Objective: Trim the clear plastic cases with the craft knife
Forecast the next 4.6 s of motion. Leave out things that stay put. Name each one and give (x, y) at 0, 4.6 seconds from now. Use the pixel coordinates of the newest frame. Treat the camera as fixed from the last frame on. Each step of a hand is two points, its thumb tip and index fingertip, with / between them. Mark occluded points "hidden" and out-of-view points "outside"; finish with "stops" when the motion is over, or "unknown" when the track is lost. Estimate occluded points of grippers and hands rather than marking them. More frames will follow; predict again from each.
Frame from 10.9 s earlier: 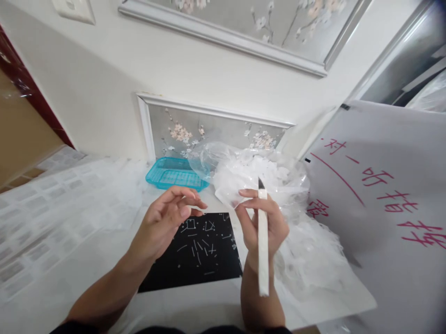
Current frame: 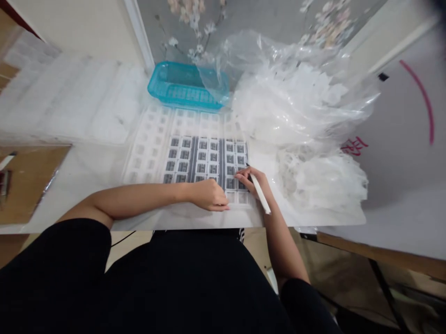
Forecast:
white-handled craft knife: (259, 190) (223, 146)
left hand: (228, 208)/(218, 204) (150, 257)/(173, 262)
right hand: (239, 176)/(246, 180) (256, 223)/(254, 197)

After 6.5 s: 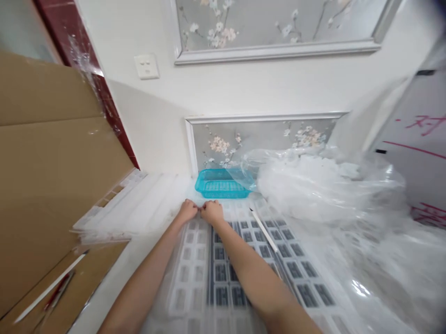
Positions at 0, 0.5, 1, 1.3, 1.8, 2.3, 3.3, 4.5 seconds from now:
right hand: (203, 208)/(204, 209) (203, 211)/(203, 210) (203, 211)/(202, 210) (201, 210)/(204, 208) (201, 218)/(203, 219) (202, 219)/(202, 216) (227, 193)/(216, 195) (202, 224)/(202, 223)

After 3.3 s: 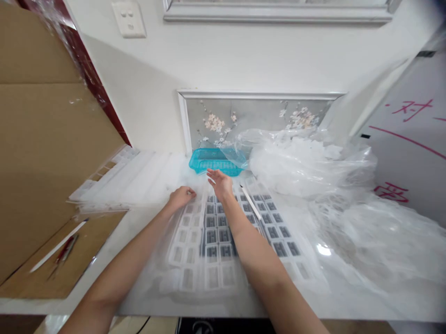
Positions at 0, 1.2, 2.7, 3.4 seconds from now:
left hand: (194, 194)/(193, 194) (190, 193)/(191, 194) (187, 197)/(186, 195) (189, 204)/(187, 206)
right hand: (219, 170)/(209, 172) (195, 198)/(195, 196) (198, 191)/(199, 194) (192, 204)/(193, 202)

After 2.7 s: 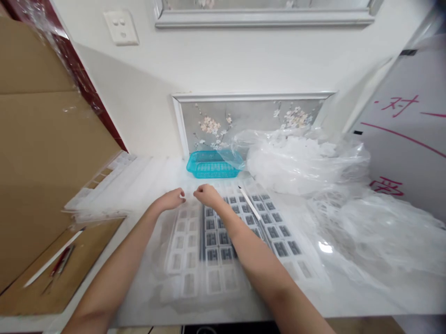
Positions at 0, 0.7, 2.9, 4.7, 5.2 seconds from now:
left hand: (186, 201)/(185, 199) (188, 207)/(186, 210) unknown
right hand: (196, 194)/(197, 197) (192, 208)/(192, 205) (195, 207)/(198, 209) (195, 207)/(195, 204) (193, 208)/(196, 203)

